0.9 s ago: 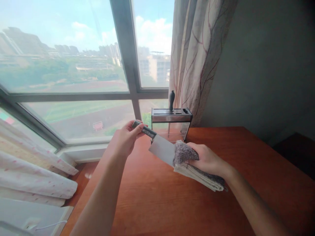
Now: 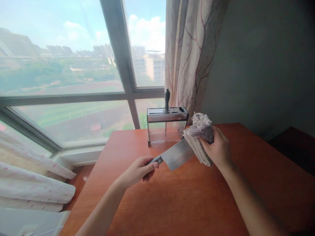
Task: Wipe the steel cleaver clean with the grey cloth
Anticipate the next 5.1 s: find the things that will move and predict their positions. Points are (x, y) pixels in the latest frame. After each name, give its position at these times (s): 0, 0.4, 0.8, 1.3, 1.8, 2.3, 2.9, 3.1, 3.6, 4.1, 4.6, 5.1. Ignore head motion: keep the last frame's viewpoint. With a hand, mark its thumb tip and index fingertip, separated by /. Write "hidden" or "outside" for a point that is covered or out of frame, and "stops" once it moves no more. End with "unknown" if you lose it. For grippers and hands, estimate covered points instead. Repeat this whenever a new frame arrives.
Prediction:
steel cleaver with dark handle: (173, 157) (168, 153) (166, 148) (166, 151) (167, 151) (167, 149) (167, 151) (167, 149) (167, 151) (166, 144) (165, 146) (166, 150)
folded grey cloth: (200, 137) (187, 139) (173, 154) (177, 152) (175, 162) (209, 150) (184, 151) (176, 163) (190, 153) (179, 159) (177, 158) (191, 148)
left hand: (159, 163)/(157, 170) (158, 163)/(157, 169) (156, 164)/(155, 168) (157, 166)/(155, 170) (157, 166)/(156, 170) (156, 169)/(157, 166) (156, 169)/(157, 162) (156, 169)/(158, 162) (156, 170)/(158, 162) (154, 166)/(155, 160) (153, 166)/(155, 160) (155, 169)/(157, 162)
right hand: (201, 136)/(205, 127) (187, 144)/(188, 133) (175, 156)/(174, 145) (179, 153)/(179, 142) (177, 162)/(176, 150) (208, 141)/(212, 138) (176, 161)/(175, 145) (174, 176)/(164, 159) (189, 163)/(181, 147) (179, 176)/(166, 163) (176, 172)/(165, 162) (195, 153)/(185, 140)

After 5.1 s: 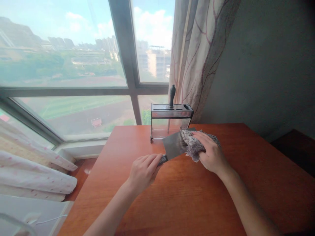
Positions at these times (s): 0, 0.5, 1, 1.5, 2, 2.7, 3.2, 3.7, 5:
steel cleaver with dark handle: (172, 146) (173, 146) (170, 147) (173, 146) (167, 139) (173, 138) (180, 148) (189, 150) (180, 148)
folded grey cloth: (198, 144) (186, 150) (191, 146) (198, 151) (178, 154) (215, 156) (187, 162) hidden (196, 142)
left hand: (161, 164)/(163, 157) (161, 164)/(163, 158) (161, 165)/(163, 157) (162, 165)/(164, 157) (155, 161)/(159, 155) (161, 163)/(161, 155) (171, 175)/(174, 167) (177, 179)/(178, 169) (174, 173)/(174, 170)
right hand: (202, 150)/(192, 136) (186, 158)/(173, 147) (192, 151)/(182, 137) (199, 146)/(197, 133) (174, 166)/(164, 152) (212, 150)/(210, 139) (192, 153)/(189, 150) unknown

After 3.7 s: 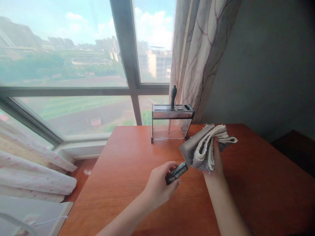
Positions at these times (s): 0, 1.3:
steel cleaver with dark handle: (191, 151) (182, 148)
left hand: (179, 180)/(180, 170) (176, 173)/(176, 171)

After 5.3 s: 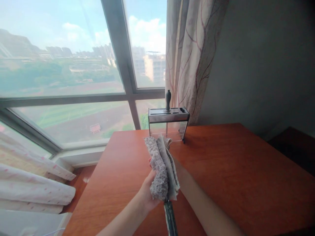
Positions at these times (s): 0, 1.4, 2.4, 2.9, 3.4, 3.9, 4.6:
steel cleaver with dark handle: (165, 184) (160, 170) (156, 172) (158, 167) (158, 171) (168, 175) (176, 170)
folded grey cloth: (161, 168) (133, 151) (124, 152) (140, 162) (129, 154) (135, 154) (127, 149)
left hand: (161, 168)/(169, 175) (136, 153)/(137, 150) (131, 152)/(131, 151) (146, 158)/(146, 157) (133, 152)/(135, 150) (140, 158)/(137, 151) (122, 149)/(126, 146)
right hand: (161, 148)/(154, 158) (166, 203)/(164, 193) (164, 202)/(161, 191) (160, 194)/(160, 193) (166, 201)/(162, 188) (184, 196)/(176, 191) (190, 198)/(184, 185)

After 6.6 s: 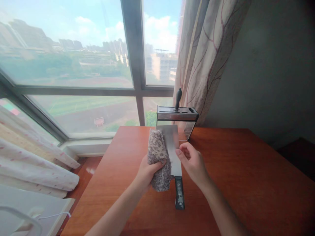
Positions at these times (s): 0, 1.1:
steel cleaver with dark handle: (174, 162) (178, 135)
folded grey cloth: (159, 161) (171, 175)
left hand: (167, 162)/(164, 154) (181, 174)/(179, 164)
right hand: (177, 151)/(178, 154) (188, 126)/(185, 136)

